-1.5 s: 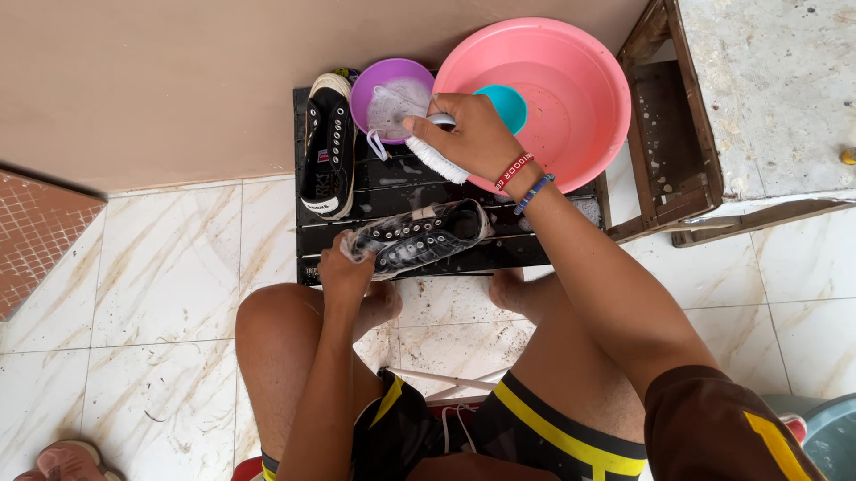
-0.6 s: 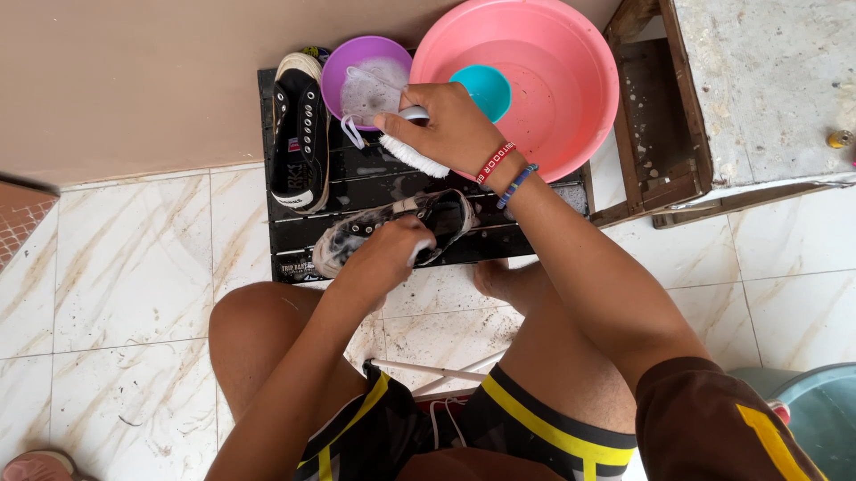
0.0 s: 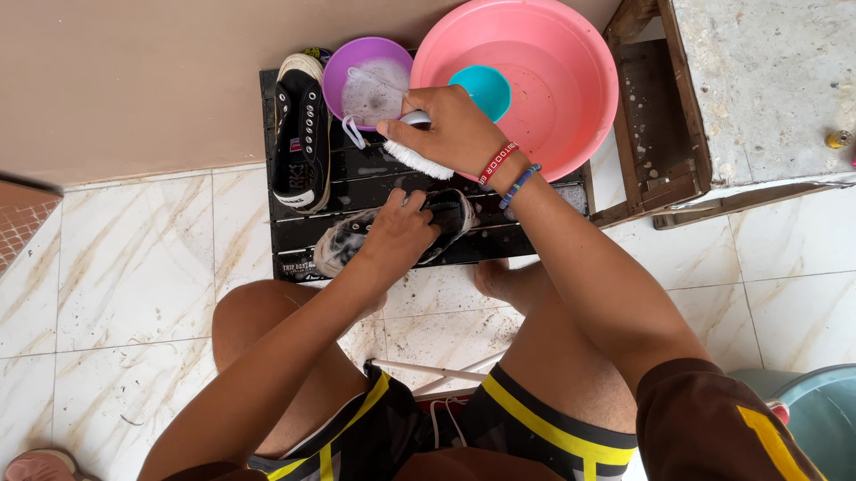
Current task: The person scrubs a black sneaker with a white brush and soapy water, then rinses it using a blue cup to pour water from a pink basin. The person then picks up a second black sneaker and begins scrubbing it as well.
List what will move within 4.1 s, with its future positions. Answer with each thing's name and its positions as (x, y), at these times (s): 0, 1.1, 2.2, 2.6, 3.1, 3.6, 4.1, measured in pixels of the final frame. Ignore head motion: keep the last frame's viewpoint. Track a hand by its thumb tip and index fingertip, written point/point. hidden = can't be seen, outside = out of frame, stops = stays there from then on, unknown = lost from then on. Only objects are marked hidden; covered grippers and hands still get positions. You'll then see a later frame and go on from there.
soapy black sneaker: (395, 234) (388, 237) (382, 212) (372, 218) stops
black sneaker with white toe cap: (301, 134) (301, 134) (301, 134) (296, 132) (293, 188) (310, 198) (265, 205)
white scrub brush: (417, 148) (410, 162) (425, 147) (423, 148) (424, 147) (419, 149) (416, 212)
left hand: (422, 231)/(424, 238) (415, 263)/(412, 221) (385, 214)/(375, 188) (333, 197)/(299, 185) (290, 242)/(270, 237) (320, 260)/(305, 257) (285, 162)/(272, 168)
right hand: (382, 125)/(406, 134) (373, 140)/(407, 146) (389, 116)/(429, 128) (390, 121)/(417, 130) (388, 121)/(417, 129) (385, 127)/(415, 133) (365, 203)/(380, 163)

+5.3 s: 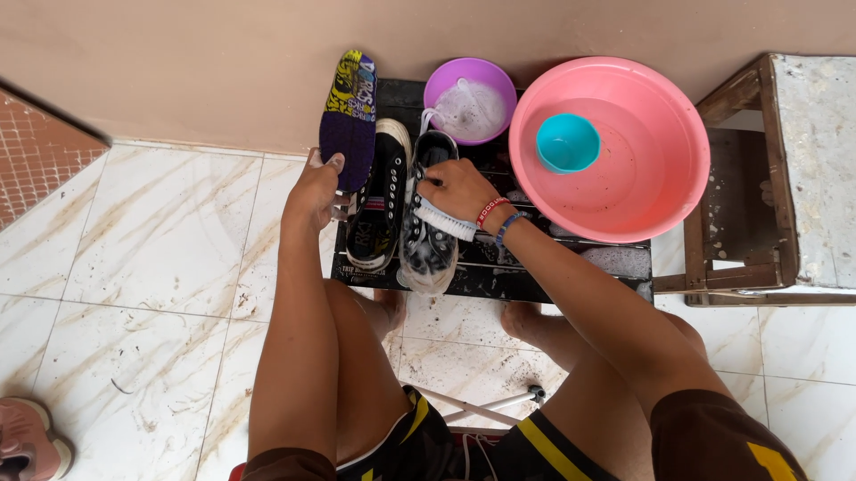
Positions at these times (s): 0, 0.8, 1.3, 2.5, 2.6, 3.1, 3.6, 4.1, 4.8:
black sneaker with white toe cap: (379, 195) (379, 195) (379, 195) (379, 195) (379, 195) (375, 192) (376, 192) (377, 174) (377, 160)
white scrub brush: (445, 218) (507, 206) (585, 242) (530, 267) (513, 269) (479, 208) (480, 209) (480, 215) (556, 194)
purple and yellow insole: (349, 120) (399, 96) (485, 245) (487, 261) stops
left hand: (340, 156)/(318, 152) (366, 146)/(375, 150) (469, 317)/(464, 291) (433, 266)/(403, 236) (405, 249)/(377, 217) (358, 229)/(346, 206) (352, 218)/(348, 218) (339, 193)/(339, 183) (379, 189)/(352, 153)
right hand: (421, 181)/(440, 199) (492, 159)/(482, 159) (590, 198)/(567, 194) (501, 246)/(498, 237) (483, 251)/(477, 241) (443, 193)/(438, 156) (449, 192)/(448, 178) (452, 197)/(446, 178) (571, 147)/(554, 152)

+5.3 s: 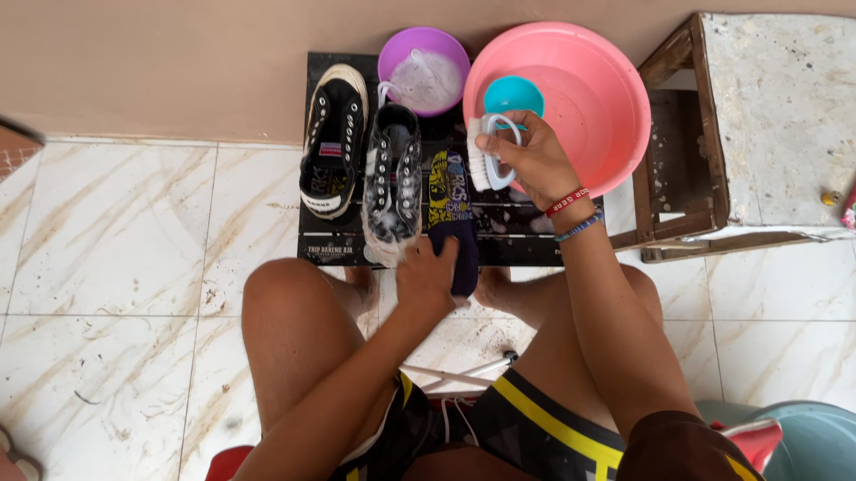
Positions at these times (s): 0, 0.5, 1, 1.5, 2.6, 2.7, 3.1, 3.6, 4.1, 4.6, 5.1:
white scrub brush: (490, 152) (422, 53) (401, 75) (407, 81) (428, 71) (428, 71) (428, 71) (428, 71) (428, 71) (428, 71) (417, 72)
purple and yellow insole: (452, 220) (447, 194) stops
blue plastic cup: (514, 103) (514, 103) (514, 103) (514, 103) (514, 103) (507, 111) (519, 108) (499, 42) (429, 5) (523, 58) (558, 123)
left hand: (464, 302)/(448, 238) (487, 280)/(469, 231) (487, 281)/(476, 227) (492, 278)/(476, 227) (491, 270)/(465, 221) (491, 269)/(464, 219) (490, 269)/(465, 220) (492, 270)/(467, 219) (491, 267)/(466, 220) (481, 262)/(458, 215) (463, 237)/(456, 212)
right hand: (480, 137)/(500, 123) (416, 70)/(424, 27) (388, 82)/(381, 77) (403, 93)/(390, 85) (503, 102)/(528, 52) (528, 109)/(533, 91) (545, 101)/(544, 89) (536, 54)/(533, 38) (466, 25)/outside (559, 69)/(554, 48) (413, 91)/(410, 52)

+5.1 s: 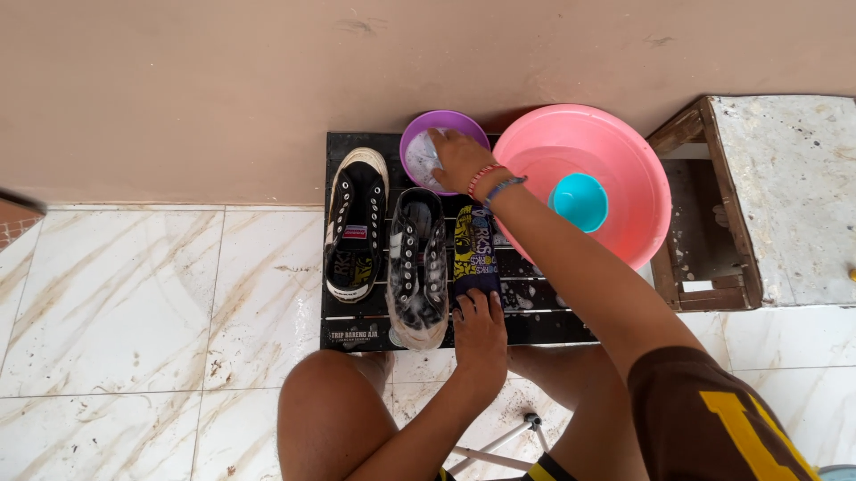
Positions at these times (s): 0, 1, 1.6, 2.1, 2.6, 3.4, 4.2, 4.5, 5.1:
white scrub brush: (436, 151) (430, 152) (479, 217) (476, 314) (476, 283) (476, 318) (487, 333) (486, 314) (492, 306)
left hand: (487, 311)/(481, 289) (490, 331)/(492, 296) (522, 403)/(495, 341) (495, 396)/(492, 346) (518, 420)/(490, 350) (445, 281)/(440, 282) (467, 295)/(474, 259) (459, 288)/(473, 267) (468, 303)/(480, 260)
right hand: (434, 170)/(429, 133) (434, 172)/(435, 136) (472, 239)/(467, 184) (488, 332)/(458, 304) (486, 300)/(464, 267) (486, 337)/(470, 311) (498, 357)/(478, 331) (492, 330)/(476, 307) (501, 325)/(487, 300)

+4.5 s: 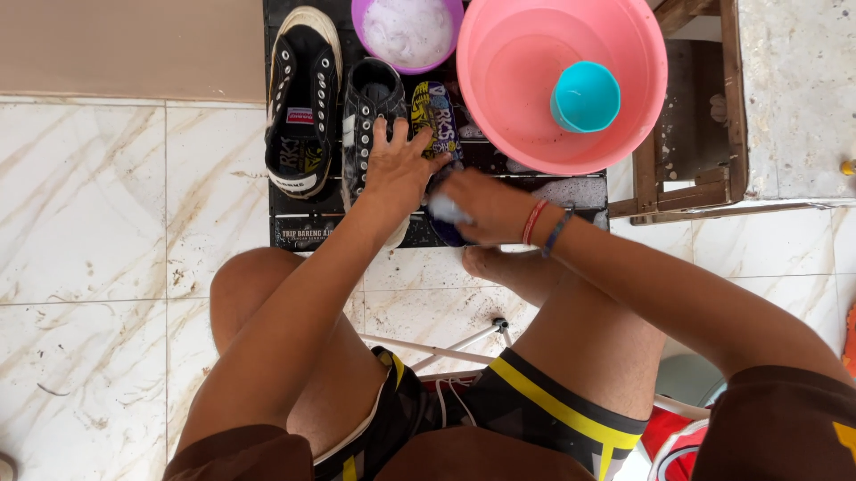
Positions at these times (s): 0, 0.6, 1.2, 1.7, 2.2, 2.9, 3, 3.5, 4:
white scrub brush: (451, 208) (457, 200) (451, 243) (449, 204) (443, 206) (457, 183) (452, 229) (456, 224) (462, 191)
left hand: (423, 182)/(440, 158) (433, 199)/(447, 150) (424, 198)/(447, 154) (417, 185)/(448, 155) (413, 174)/(450, 153) (415, 172)/(449, 152) (414, 172)/(448, 151) (418, 172)/(450, 148) (447, 240)/(452, 247)
right hand: (456, 225)/(439, 200) (466, 220)/(451, 192) (464, 260)/(436, 236) (460, 222)/(445, 193) (449, 225)/(439, 196) (463, 202)/(458, 172) (459, 244)/(443, 218) (459, 240)/(442, 213) (459, 208)/(459, 170)

